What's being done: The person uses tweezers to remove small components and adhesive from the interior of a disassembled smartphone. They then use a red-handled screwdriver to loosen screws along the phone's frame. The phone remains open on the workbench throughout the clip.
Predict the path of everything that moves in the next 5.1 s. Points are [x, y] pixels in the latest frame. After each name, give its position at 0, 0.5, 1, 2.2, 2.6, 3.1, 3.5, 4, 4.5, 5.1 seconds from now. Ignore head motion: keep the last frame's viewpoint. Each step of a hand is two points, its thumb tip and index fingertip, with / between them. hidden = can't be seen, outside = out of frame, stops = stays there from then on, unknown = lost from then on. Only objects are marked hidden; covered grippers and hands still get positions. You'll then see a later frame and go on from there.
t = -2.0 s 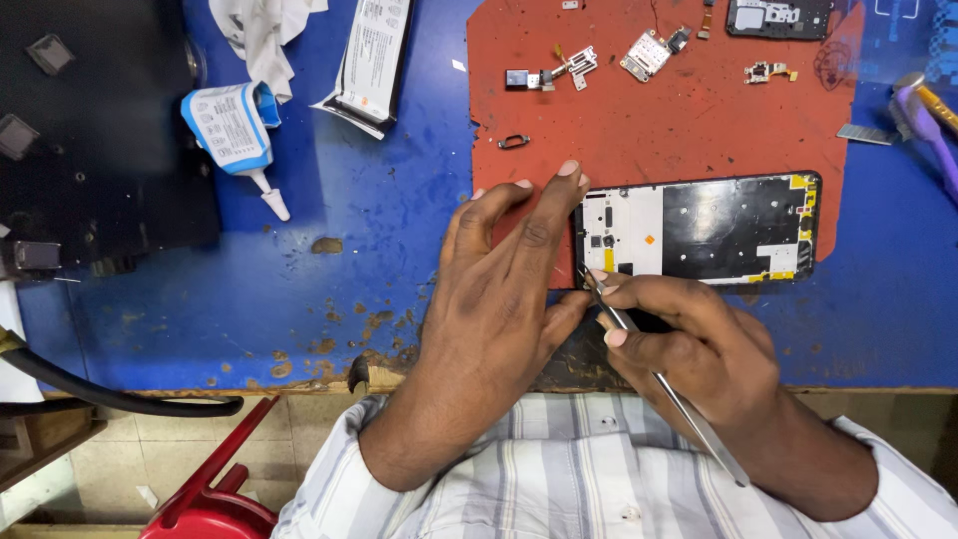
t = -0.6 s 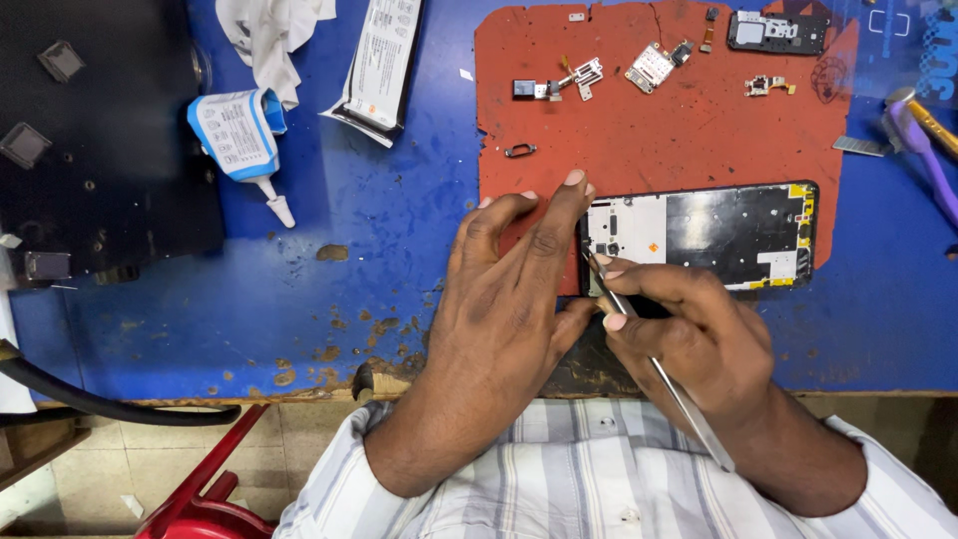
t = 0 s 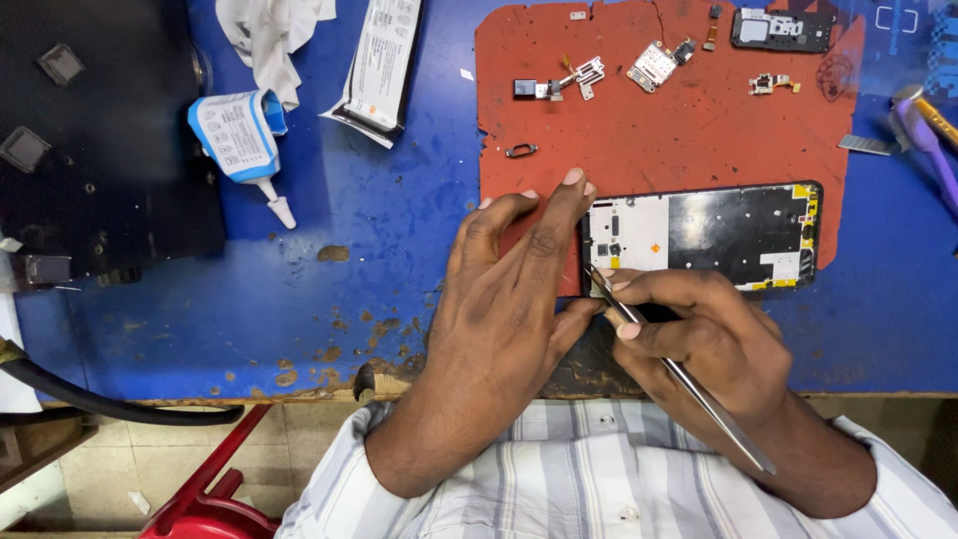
metal tweezers: [678, 371] [670, 362] [666, 356] [667, 319] [671, 306] [664, 302] [664, 300] [680, 296] [671, 297] [680, 294]
disassembled smartphone frame: [699, 240] [703, 238] [703, 236] [692, 234] [689, 228] stops
left hand: [595, 316]/[579, 185] [598, 315]/[579, 182] [599, 311]/[574, 175] [592, 326]/[590, 265] [587, 307]/[602, 264] [579, 305]/[598, 267] [578, 307]/[597, 270] [584, 304]/[595, 268] stops
right hand: [604, 335]/[646, 332] [608, 317]/[635, 317] [607, 314]/[634, 317] [605, 276]/[634, 276] [600, 262]/[628, 261] [597, 250]/[622, 252] [605, 248]/[625, 246] [603, 251]/[645, 255] [601, 250]/[627, 249] [603, 249]/[645, 252]

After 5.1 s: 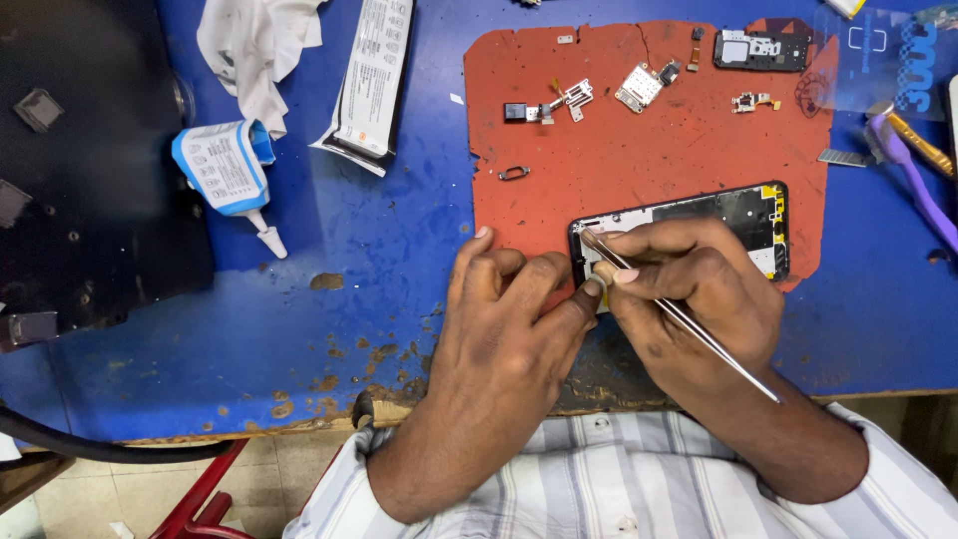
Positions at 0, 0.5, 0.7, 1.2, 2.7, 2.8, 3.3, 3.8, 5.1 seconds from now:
metal tweezers: [678, 316] [670, 319] [672, 318] [681, 315] [680, 317] [685, 316] [688, 315] [712, 310] [710, 312]
left hand: [585, 326]/[595, 288] [585, 328]/[592, 296] [583, 327]/[591, 296] [587, 329]/[592, 291] [587, 327]/[590, 291] [589, 327]/[591, 291] [588, 325]/[591, 286] [588, 331]/[592, 289] [610, 329]/[603, 256]
right hand: [600, 272]/[643, 276] [602, 270]/[634, 274] [613, 273]/[641, 276] [614, 266]/[648, 270] [615, 269]/[644, 272] [619, 263]/[651, 269] [620, 266]/[649, 269] [636, 259]/[674, 265] [638, 259]/[671, 262]

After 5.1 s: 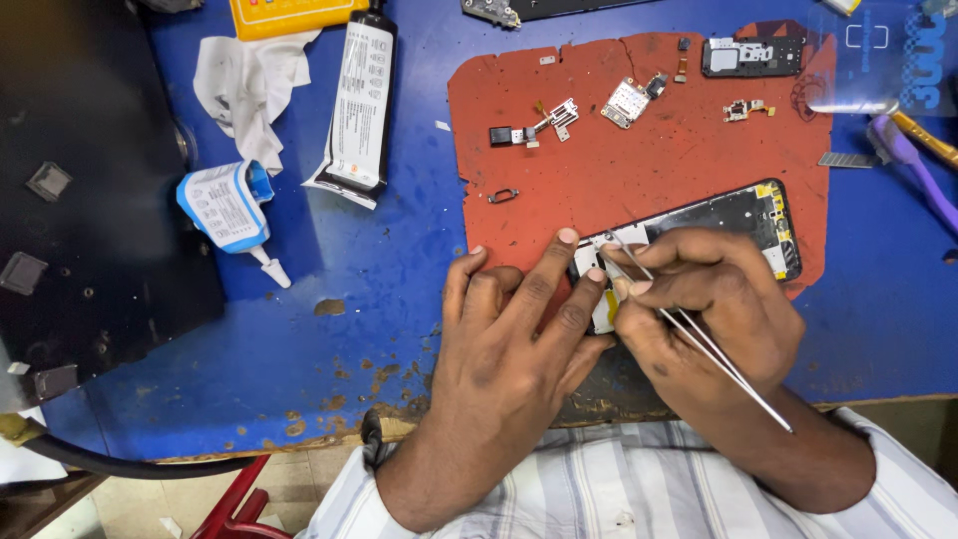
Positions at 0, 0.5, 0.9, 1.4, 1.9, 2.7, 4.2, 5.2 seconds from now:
metal tweezers: [696, 335] [706, 330] [683, 336] [699, 338] [687, 337] [685, 334] [708, 333] [716, 336]

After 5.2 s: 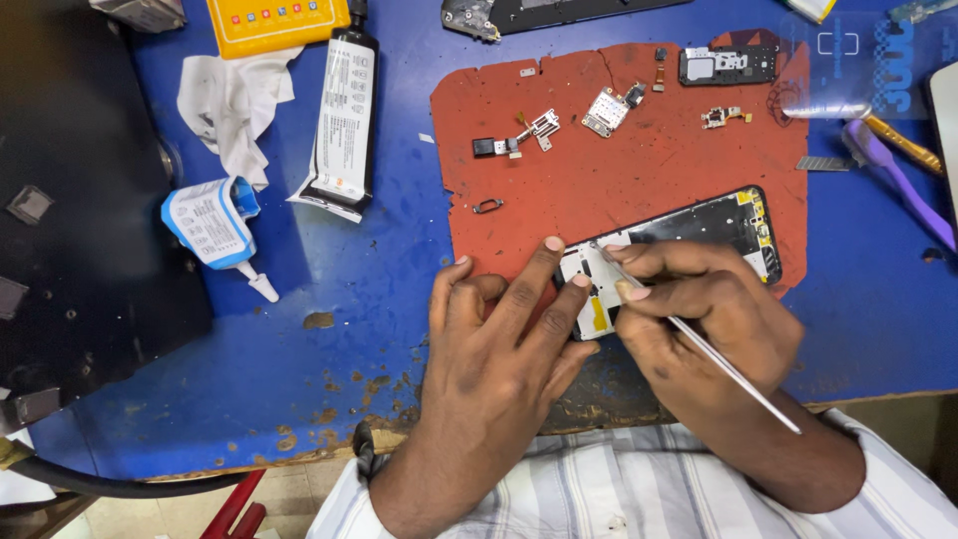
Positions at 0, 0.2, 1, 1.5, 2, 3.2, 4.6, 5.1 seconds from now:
metal tweezers: [698, 341] [694, 339] [841, 335] [806, 345] [805, 345] outside [746, 466] [719, 482]
disassembled smartphone frame: [668, 264] [670, 264] [695, 292] [716, 286] [720, 291] [742, 297] [648, 281] [623, 286]
left hand: [589, 353]/[580, 283] [591, 352]/[579, 283] [607, 315]/[607, 269] [612, 288]/[610, 282] [636, 273]/[635, 264] [674, 355]/[657, 260] [580, 318]/[674, 278] [558, 323]/[651, 285]
right hand: [623, 286]/[648, 291] [625, 282]/[647, 283] [781, 322]/[827, 258] [776, 342]/[810, 253] [773, 341]/[811, 251] outside/[946, 303] [685, 446]/[720, 377] [678, 422]/[701, 399]

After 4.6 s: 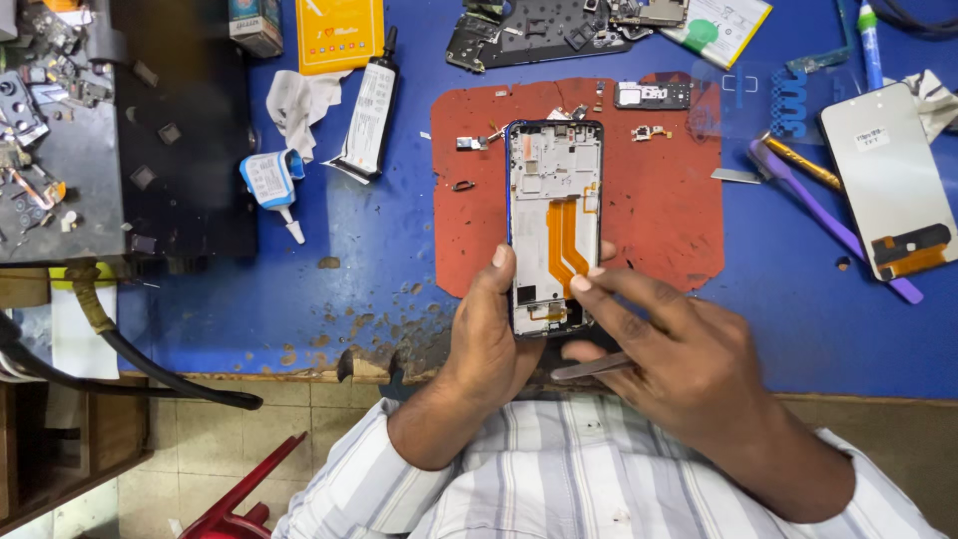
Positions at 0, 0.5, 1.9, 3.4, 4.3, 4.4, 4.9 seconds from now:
metal tweezers: [606, 364] [589, 381] [823, 261] [573, 260] [558, 268] stops
disassembled smartphone frame: [554, 228] [538, 232] [582, 234] [564, 219] stops
left hand: [499, 246]/[579, 232] [485, 252]/[564, 238] [543, 307]/[517, 190] [496, 303]/[516, 262] stops
right hand: [569, 354]/[584, 285] [570, 339]/[574, 305] [827, 213]/[794, 199] [527, 255]/[543, 236] [512, 253]/[518, 237] [516, 256]/[521, 240] [515, 262]/[521, 244]

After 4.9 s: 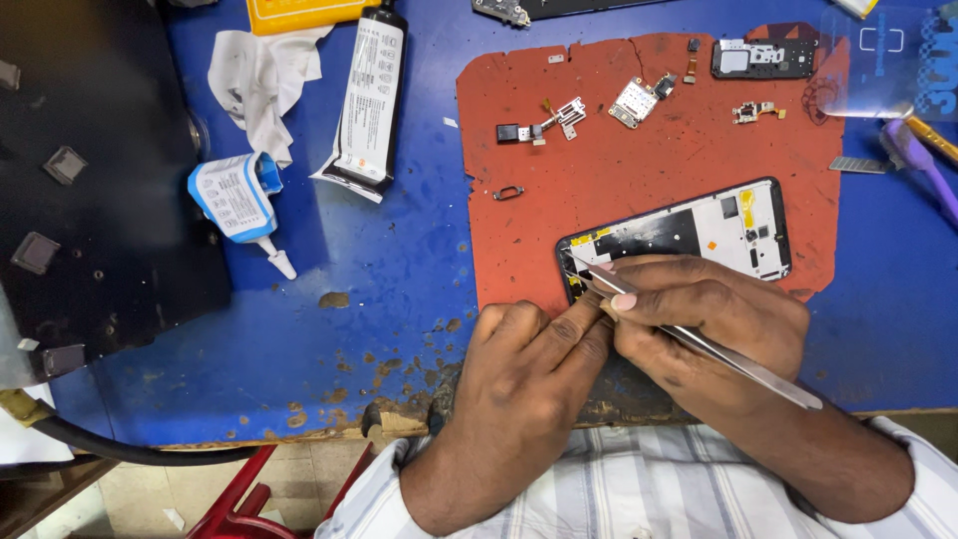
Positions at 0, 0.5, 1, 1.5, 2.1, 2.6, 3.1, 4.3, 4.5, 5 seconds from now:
right hand: [609, 314]/[627, 300] [608, 315]/[625, 299] [610, 315]/[629, 297] [610, 310]/[620, 292] [609, 311]/[623, 296] [615, 297]/[633, 288] [612, 310]/[621, 291] [594, 306]/[580, 284] [593, 298]/[579, 276] [598, 287]/[585, 266]

